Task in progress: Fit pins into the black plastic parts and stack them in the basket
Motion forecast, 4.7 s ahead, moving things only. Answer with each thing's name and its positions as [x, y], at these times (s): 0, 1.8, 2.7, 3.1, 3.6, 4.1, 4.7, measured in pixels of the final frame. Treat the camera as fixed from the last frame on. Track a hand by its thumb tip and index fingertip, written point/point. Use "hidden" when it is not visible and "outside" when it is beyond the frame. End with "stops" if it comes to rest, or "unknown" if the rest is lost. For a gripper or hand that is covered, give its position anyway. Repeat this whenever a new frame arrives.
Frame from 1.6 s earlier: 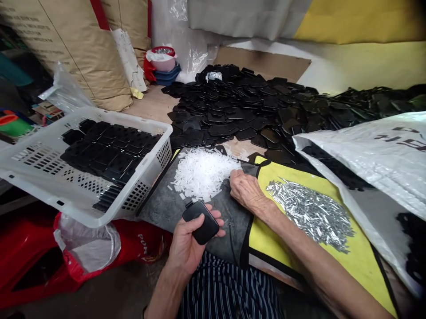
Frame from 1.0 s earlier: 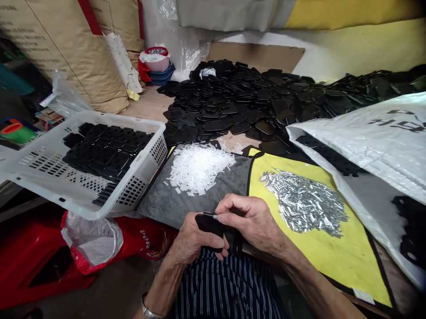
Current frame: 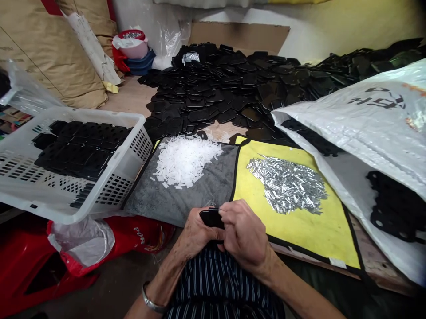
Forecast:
smooth black plastic cover: [212, 221] [215, 208] [210, 221] [210, 222] [210, 221] [212, 218] [213, 196]
black plastic plate with holes: hidden [376, 193] [214, 215] [211, 219] [210, 220] [212, 217] [214, 195]
left hand: [232, 234]/[224, 229] [200, 185]/[231, 197] [208, 199]/[223, 204] [219, 213]/[227, 221] [216, 216]/[220, 214] [220, 213]/[218, 212] [207, 198]/[209, 203]
right hand: [230, 214]/[222, 222] [360, 186]/[375, 183] [220, 208]/[222, 204] [220, 207]/[220, 201] [215, 206]/[215, 211] [275, 190]/[276, 189] [274, 177]/[276, 179]

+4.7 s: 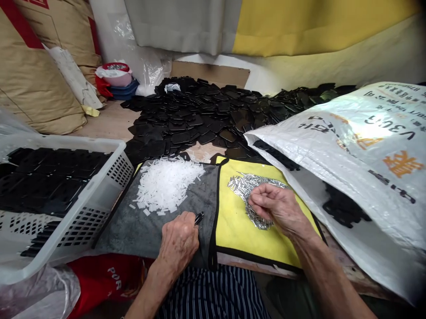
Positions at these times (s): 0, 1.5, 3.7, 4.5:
smooth black plastic cover: [198, 221] [204, 223] [175, 241] [158, 260]
black plastic plate with holes: [198, 219] [204, 222] [175, 239] [157, 257]
small metal pin: hidden hidden [260, 193] [171, 241]
left hand: [191, 223]/[194, 228] [192, 228]/[198, 232] [182, 235]/[172, 210] [160, 253]/[160, 226]
right hand: [250, 196]/[253, 198] [215, 212]/[204, 210] [261, 194]/[259, 193] [169, 244]/[174, 230]

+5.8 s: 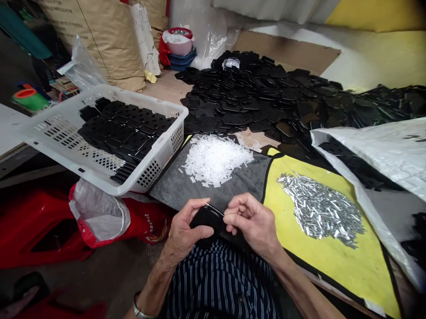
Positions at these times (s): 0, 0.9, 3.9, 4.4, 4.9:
smooth black plastic cover: [207, 226] [195, 228] hidden [93, 152] hidden
black plastic plate with holes: [207, 225] [195, 228] hidden [93, 152] hidden
small metal pin: [221, 214] [207, 211] hidden hidden hidden
left hand: [214, 229]/[209, 202] [202, 230]/[198, 200] [47, 149]/[41, 138] [58, 205]/[56, 205] [87, 211]/[87, 210]
right hand: [224, 216]/[229, 210] [206, 215]/[211, 220] unknown

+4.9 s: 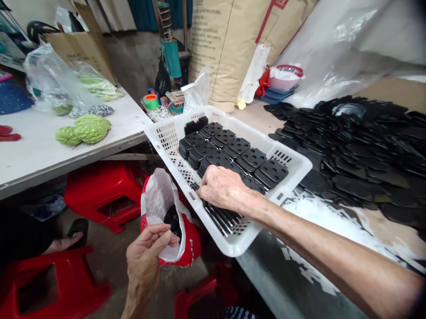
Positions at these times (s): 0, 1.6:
left hand: [171, 232]/[168, 227] [193, 244]/[190, 242]

